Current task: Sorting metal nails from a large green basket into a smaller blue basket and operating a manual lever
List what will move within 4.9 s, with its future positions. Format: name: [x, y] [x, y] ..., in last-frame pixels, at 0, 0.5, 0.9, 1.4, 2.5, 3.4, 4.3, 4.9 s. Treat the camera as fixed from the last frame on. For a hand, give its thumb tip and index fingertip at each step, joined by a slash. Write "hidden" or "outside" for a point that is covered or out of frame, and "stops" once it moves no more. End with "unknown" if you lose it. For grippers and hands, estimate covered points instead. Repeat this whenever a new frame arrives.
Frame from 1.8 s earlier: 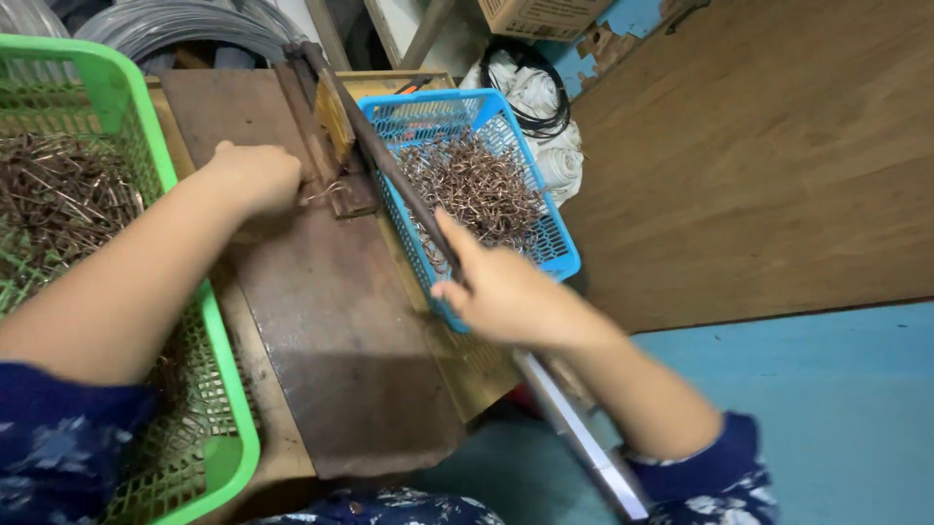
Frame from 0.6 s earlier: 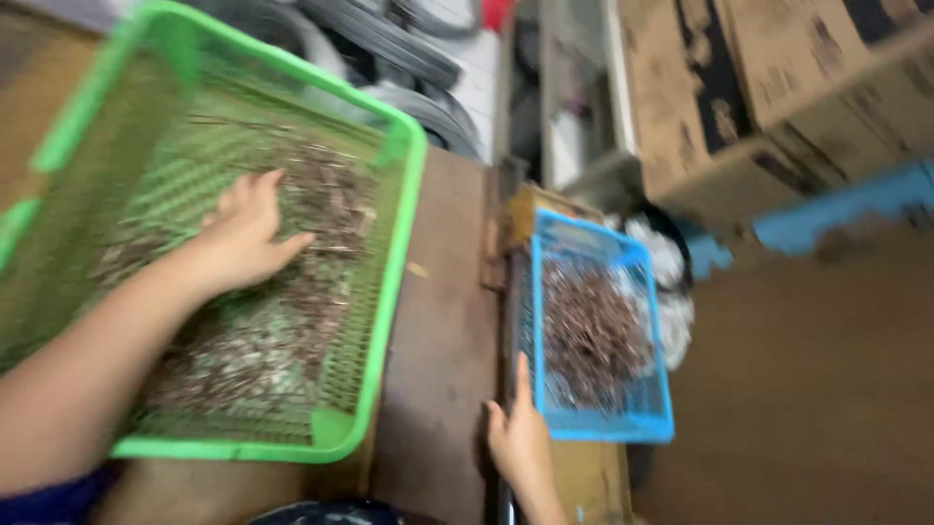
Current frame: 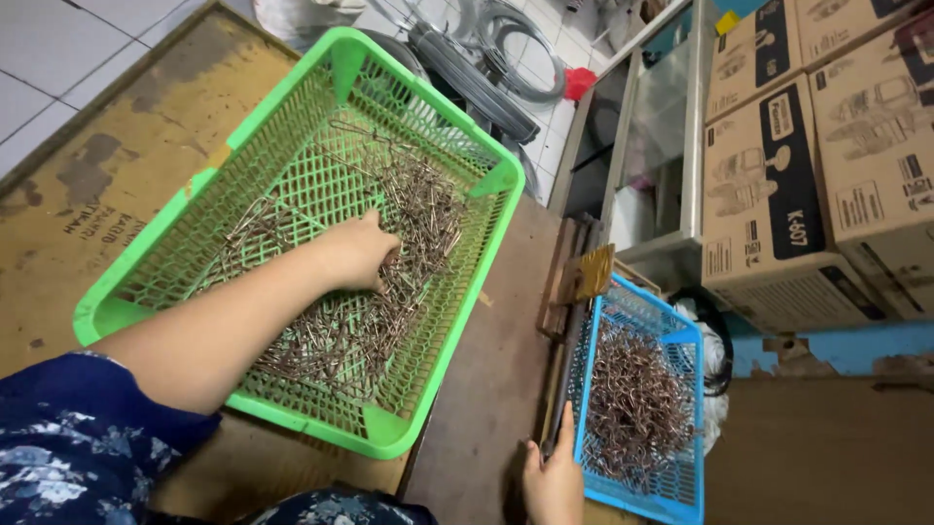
bent copper wire piece: hidden hidden hidden hidden hidden hidden [412, 237] [438, 281]
left hand: [383, 300]/[382, 268] [389, 353]/[390, 290] [424, 281]/[402, 275] [427, 238]/[418, 253] [392, 333]/[412, 266] [425, 246]/[432, 205] [398, 239]/[413, 224] [446, 295]/[447, 284]

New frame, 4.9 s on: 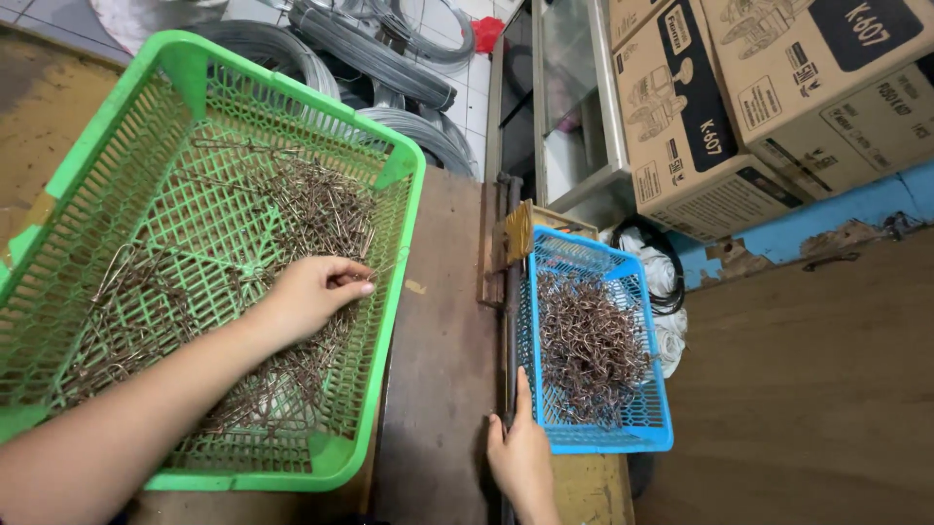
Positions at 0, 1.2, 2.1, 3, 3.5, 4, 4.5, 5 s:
long metal press lever: [512, 365] [557, 370] [552, 374] [521, 367] [517, 378] [508, 384] stops
bent copper wire piece: [355, 279] [464, 254] [489, 256] [509, 265] [523, 272] stops
left hand: [372, 289]/[372, 278] [461, 264]/[462, 261] [468, 252]/[473, 249] [531, 285]/[526, 251] [563, 376]/[578, 336] [559, 380]/[577, 346] stops
right hand: [495, 420]/[524, 368] [541, 421]/[562, 351] [537, 424]/[558, 359] [508, 421]/[528, 369] [494, 424]/[525, 382] [495, 422]/[511, 388] stops

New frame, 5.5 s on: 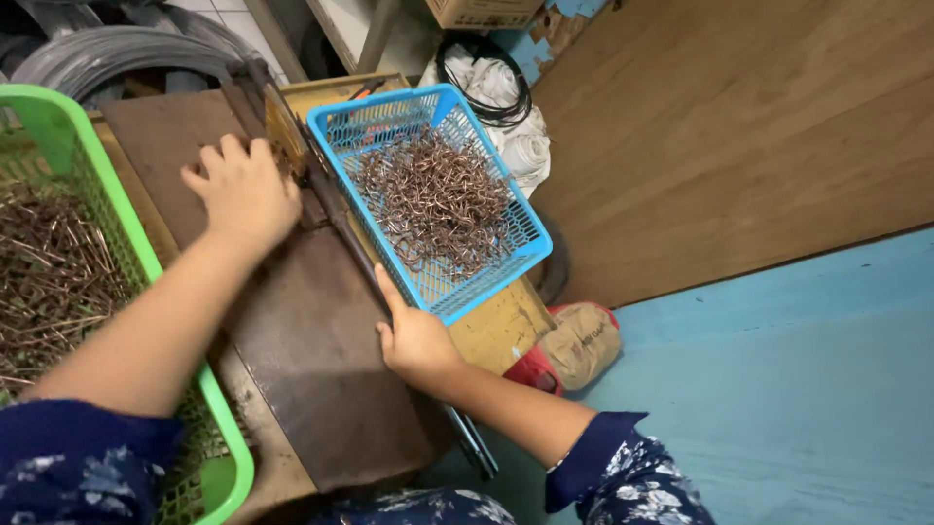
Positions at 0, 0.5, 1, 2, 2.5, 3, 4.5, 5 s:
long metal press lever: [374, 280] [416, 251] [394, 262] [376, 279] [381, 261] [383, 268] stops
bent copper wire piece: [304, 174] [288, 181] [273, 249] hidden hidden hidden hidden hidden
bent copper wire piece: hidden hidden hidden hidden hidden hidden outside [15, 294]
left hand: [286, 190]/[262, 165] [282, 184]/[287, 185] [259, 247]/[244, 241] [122, 323]/[7, 268] [119, 312]/outside [29, 298]/[11, 287] outside [45, 290]/[51, 258]
right hand: [379, 328]/[379, 266] [404, 282]/[397, 201] [394, 318]/[394, 236] [383, 331]/[385, 266] [394, 307]/[395, 248] [394, 315]/[394, 254] stops

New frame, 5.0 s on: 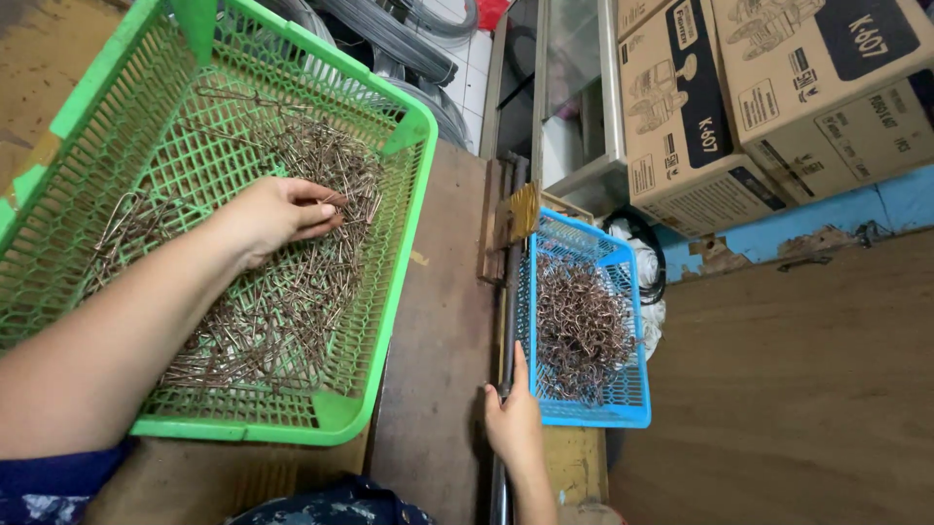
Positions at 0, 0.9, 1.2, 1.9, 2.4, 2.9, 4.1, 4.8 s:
long metal press lever: [509, 350] [566, 351] [570, 358] [541, 368] [525, 365] [520, 375] [511, 374] [515, 364]
bent copper wire piece: [330, 209] [487, 236] [490, 237] [515, 250] [527, 255] [527, 255] [527, 255] [504, 248]
left hand: [328, 215]/[342, 199] [459, 234]/[464, 226] [458, 240]/[460, 230] [489, 252]/[488, 235] [489, 253]/[492, 215] [581, 384]/[578, 336] [564, 386]/[580, 348] [486, 239]/[484, 239]
right hand: [491, 389]/[520, 344] [552, 392]/[565, 337] [553, 402]/[567, 341] [520, 417]/[545, 359] [508, 409]/[530, 357] [496, 415]/[525, 378] [492, 407]/[510, 399] [496, 416]/[521, 358]

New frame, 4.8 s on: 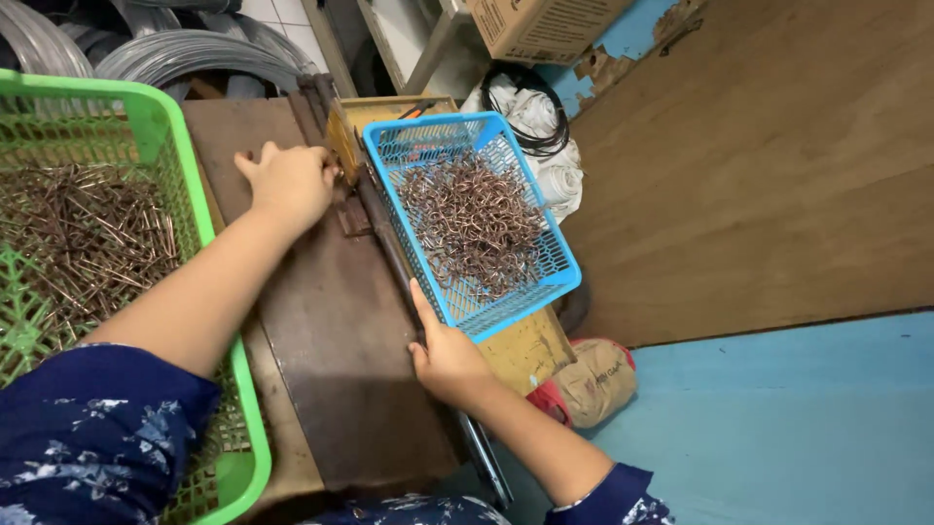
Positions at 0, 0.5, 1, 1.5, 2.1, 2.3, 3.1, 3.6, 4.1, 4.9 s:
long metal press lever: [407, 292] [472, 250] [465, 251] [409, 293] [410, 293] [415, 282] [417, 279] [419, 282] [413, 278] [440, 276]
bent copper wire piece: [343, 176] [339, 188] [349, 241] hidden hidden hidden hidden hidden hidden hidden
bent copper wire piece: hidden hidden hidden hidden hidden hidden hidden outside outside [266, 257]
left hand: [327, 173]/[328, 174] [330, 186]/[335, 187] [332, 246]/[320, 245] [356, 176]/[351, 138] [213, 286]/[167, 214] [184, 278]/[116, 219] [160, 271]/[142, 260] [52, 218]/[67, 211] [96, 247]/[96, 221] [272, 254]/[271, 259]
right hand: [412, 350]/[410, 282] [464, 274]/[455, 214] [461, 287]/[450, 213] [411, 351]/[417, 282] [415, 342]/[424, 278] [422, 333]/[427, 273] [424, 326]/[429, 265] [425, 326]/[429, 266] [420, 324]/[424, 264] [443, 326]/[442, 257]

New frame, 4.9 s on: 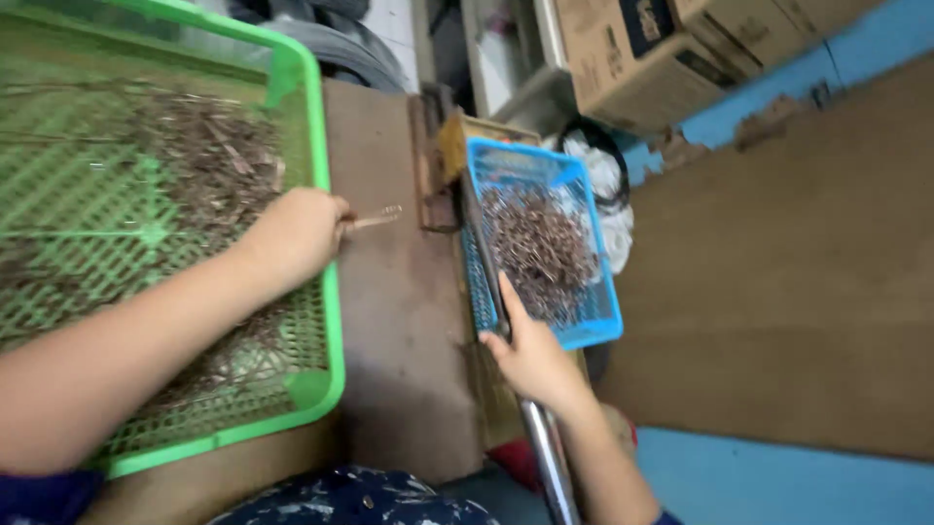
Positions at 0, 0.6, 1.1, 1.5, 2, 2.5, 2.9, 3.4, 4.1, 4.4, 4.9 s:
long metal press lever: [493, 292] [515, 283] [506, 285] [490, 287] [487, 287] [474, 294] [477, 304] [473, 317] [469, 313] [469, 307] [471, 300]
bent copper wire piece: [374, 219] [440, 178] [457, 175] [469, 169] [462, 171] [476, 174] [476, 174] [476, 174] [476, 174] [476, 174] [450, 185]
left hand: [345, 228]/[341, 232] [406, 182]/[404, 181] [431, 184]/[427, 178] [432, 183]/[431, 180] [432, 185]/[428, 178] [426, 182]/[422, 134] [545, 310]/[544, 259] [539, 315]/[543, 273] [526, 310]/[538, 278] [533, 306]/[540, 274] [422, 188]/[416, 185]
right hand: [484, 340]/[500, 275] [504, 338]/[514, 267] [495, 342]/[508, 272] [482, 346]/[496, 278] [476, 347]/[494, 281] [465, 344]/[486, 284] [461, 348]/[481, 309] [465, 351]/[478, 327] [459, 344]/[474, 340] [458, 342]/[479, 325] [460, 351]/[479, 293]

